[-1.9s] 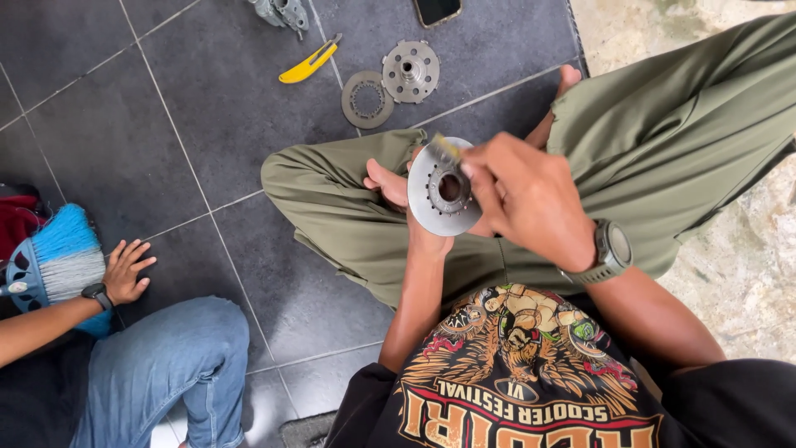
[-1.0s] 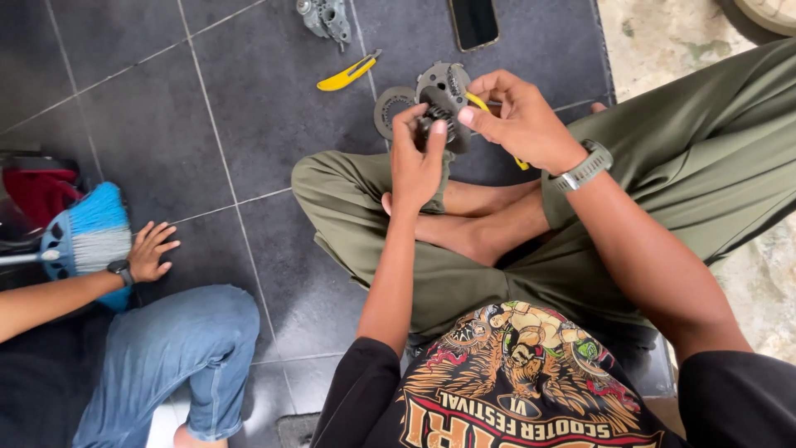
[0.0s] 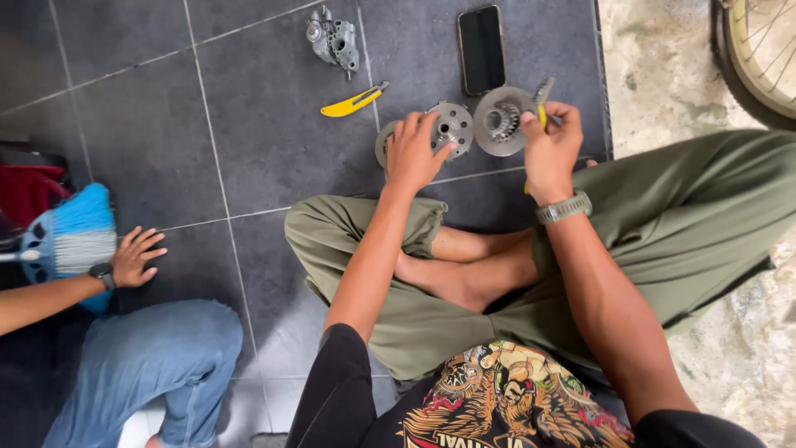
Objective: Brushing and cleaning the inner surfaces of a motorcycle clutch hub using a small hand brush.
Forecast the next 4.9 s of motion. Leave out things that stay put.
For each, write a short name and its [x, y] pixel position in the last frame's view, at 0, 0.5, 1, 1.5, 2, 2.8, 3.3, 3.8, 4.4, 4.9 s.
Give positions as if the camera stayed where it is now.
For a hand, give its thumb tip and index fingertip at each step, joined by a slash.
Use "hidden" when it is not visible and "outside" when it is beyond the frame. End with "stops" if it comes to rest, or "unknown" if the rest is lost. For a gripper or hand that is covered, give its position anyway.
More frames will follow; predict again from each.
small yellow-handled brush: [541, 115] [520, 105] [476, 119] [476, 122] [469, 122] [475, 131] [448, 141] [449, 140] [452, 140] [479, 122]
clutch hub disc with center gear: [504, 121] [480, 115] [445, 141] [446, 143] [443, 142] [448, 149] [435, 143] [438, 146] [444, 148] [449, 145]
perforated clutch base plate with tabs: [448, 129] [442, 136] hidden hidden hidden hidden [435, 145] [439, 148] [445, 151] [452, 145]
left hand: [452, 145]/[436, 117] [445, 142]/[439, 126] [421, 138]/[426, 128] [425, 141]/[426, 132] [425, 141]/[425, 131] [431, 141]/[428, 135] [396, 146]/[375, 121] [407, 164]/[385, 117] [413, 164]/[385, 117] [382, 132]/[389, 123]
right hand: [529, 114]/[544, 110] [510, 105]/[522, 99] [468, 125]/[477, 115] [474, 133]/[477, 117] [470, 132]/[471, 117] [475, 138]/[479, 123] [451, 163]/[440, 124] [451, 161]/[444, 118] [455, 166]/[447, 120] [473, 135]/[482, 109]

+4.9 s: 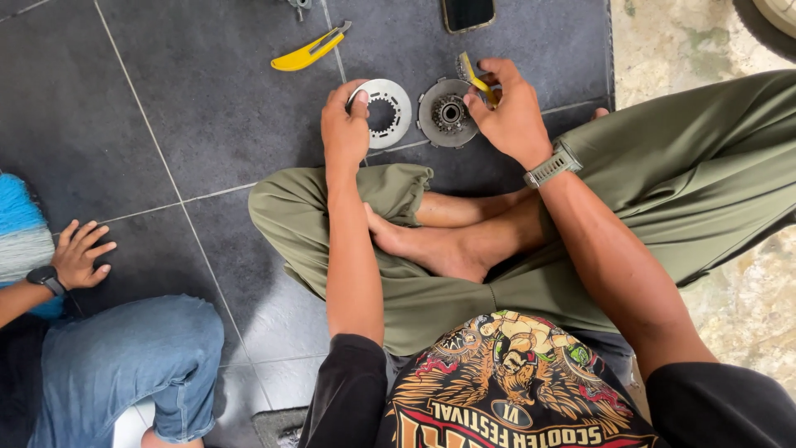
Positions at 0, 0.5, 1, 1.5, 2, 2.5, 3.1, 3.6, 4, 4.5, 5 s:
small yellow-handled brush: [480, 85] [491, 83] [489, 87] [488, 85] [489, 82] [487, 81] [486, 79] [491, 75] [500, 69] stops
slotted steel clutch ring plate: [379, 113] [447, 114] stops
left hand: [363, 99]/[369, 87] [418, 102]/[426, 88] [422, 109]/[422, 98] [420, 111]/[418, 101] [420, 109]/[418, 100] [417, 110]/[416, 102] [418, 111]/[415, 104] [434, 121]/[419, 86] [445, 149]/[443, 86] stops
right hand: [473, 101]/[483, 68] [479, 97]/[483, 76] [481, 102]/[489, 80] [479, 101]/[488, 77] [480, 96]/[489, 74] [478, 96]/[488, 73] [478, 94]/[486, 72] [484, 89]/[493, 66] [492, 82]/[501, 60] stops

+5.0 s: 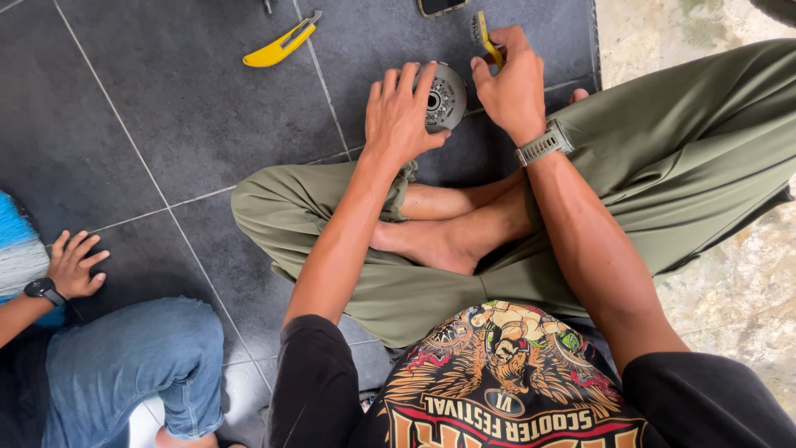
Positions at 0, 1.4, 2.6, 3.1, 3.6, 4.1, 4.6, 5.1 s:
small yellow-handled brush: [493, 50] [478, 65] [480, 67] [480, 68] [488, 62] [505, 55] [505, 141] [450, 153]
slotted steel clutch ring plate: [434, 100] [434, 102] [436, 106] [436, 106] [439, 103] [445, 103] [441, 142] [450, 151]
left hand: [440, 130]/[428, 61] [447, 127]/[421, 69] [435, 117]/[426, 93] [439, 121]/[428, 84] [438, 138]/[445, 57] [448, 140]/[440, 55] [385, 148]/[434, 98] [403, 127]/[458, 95]
right hand: [481, 63]/[491, 40] [483, 77]/[480, 64] [484, 79]/[482, 66] [485, 79]/[482, 65] [492, 76]/[490, 58] [504, 63]/[503, 48] [496, 145]/[495, 134] [455, 167]/[452, 169]

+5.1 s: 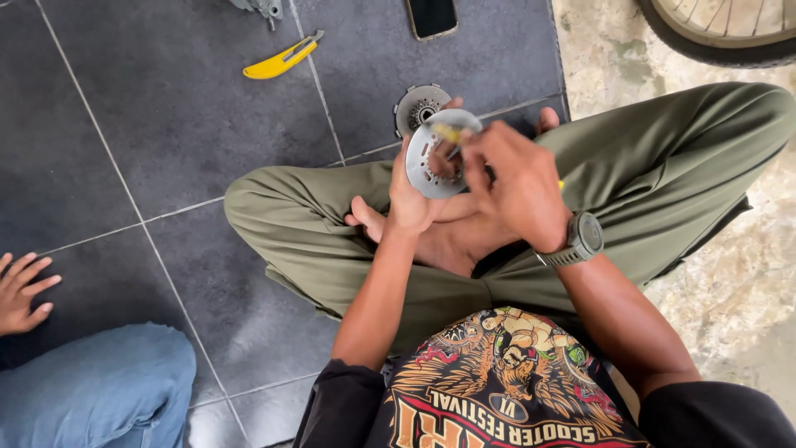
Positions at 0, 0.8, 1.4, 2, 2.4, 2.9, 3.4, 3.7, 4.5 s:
small yellow-handled brush: [463, 139] [431, 130] [443, 133] [443, 145] [470, 132] [456, 148] [457, 169] [453, 176] [469, 161]
slotted steel clutch ring plate: [444, 153] [422, 155] [422, 163] [423, 164] [415, 157] [403, 161] stops
left hand: [401, 128]/[452, 101] [366, 151]/[430, 123] [372, 159]/[433, 122] [374, 164]/[431, 124] [364, 168]/[408, 115] [359, 169]/[389, 120] [361, 164]/[388, 117] stops
right hand: [467, 153]/[464, 155] [442, 145]/[439, 147] [451, 152]/[449, 148] [457, 154]/[450, 152] [470, 136]/[474, 126] [446, 155]/[444, 151] [450, 176]/[445, 173] [447, 183]/[445, 180] [457, 176]/[451, 173]

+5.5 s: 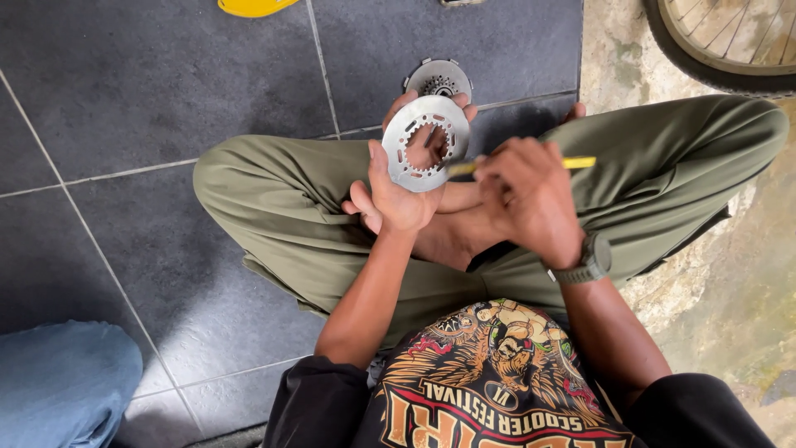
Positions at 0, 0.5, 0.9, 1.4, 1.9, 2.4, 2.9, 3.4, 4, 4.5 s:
small yellow-handled brush: [498, 167] [513, 155] [508, 128] [476, 150] [477, 141] [479, 130] [478, 139] [482, 149] [474, 152] [499, 131]
slotted steel clutch ring plate: [425, 144] [428, 145] [440, 146] [444, 147] [443, 152] [444, 157] [446, 157] [451, 159] [457, 161] [455, 165]
left hand: [370, 140]/[409, 89] [371, 144]/[410, 88] [378, 133]/[435, 82] [410, 137]/[447, 92] [413, 136]/[447, 100] [417, 139]/[454, 99] [417, 136]/[453, 99] [421, 139]/[461, 113] [432, 124]/[456, 147] [427, 122]/[440, 175]
right hand: [479, 176]/[481, 174] [492, 162]/[494, 158] [493, 132]/[492, 129] [457, 154]/[458, 157] [454, 148]/[454, 153] [462, 145]/[461, 150] [464, 142]/[467, 147] [470, 148]/[471, 157] [463, 157]/[456, 160] [479, 142]/[478, 151]

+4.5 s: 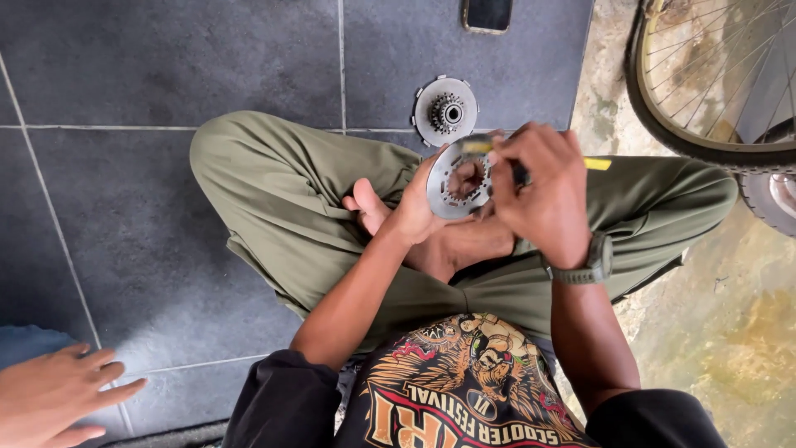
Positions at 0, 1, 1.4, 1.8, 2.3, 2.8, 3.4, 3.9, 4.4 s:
small yellow-handled brush: [512, 152] [465, 184] [469, 180] [490, 167] [501, 157] [515, 145] [506, 151] [515, 150] [488, 158]
left hand: [443, 133]/[447, 186] [429, 158]/[457, 166] [435, 132]/[458, 151] [435, 126]/[476, 141] [430, 139]/[455, 178] [427, 137]/[459, 171] [460, 143]/[479, 162] [453, 132]/[489, 155] [461, 138]/[492, 122]
right hand: [491, 159]/[491, 166] [453, 186]/[451, 187] [465, 180]/[466, 180] [482, 168]/[480, 165] [482, 158]/[482, 157] [491, 147]/[495, 149] [487, 154]/[491, 158] [490, 151]/[492, 154] [472, 158]/[471, 160]

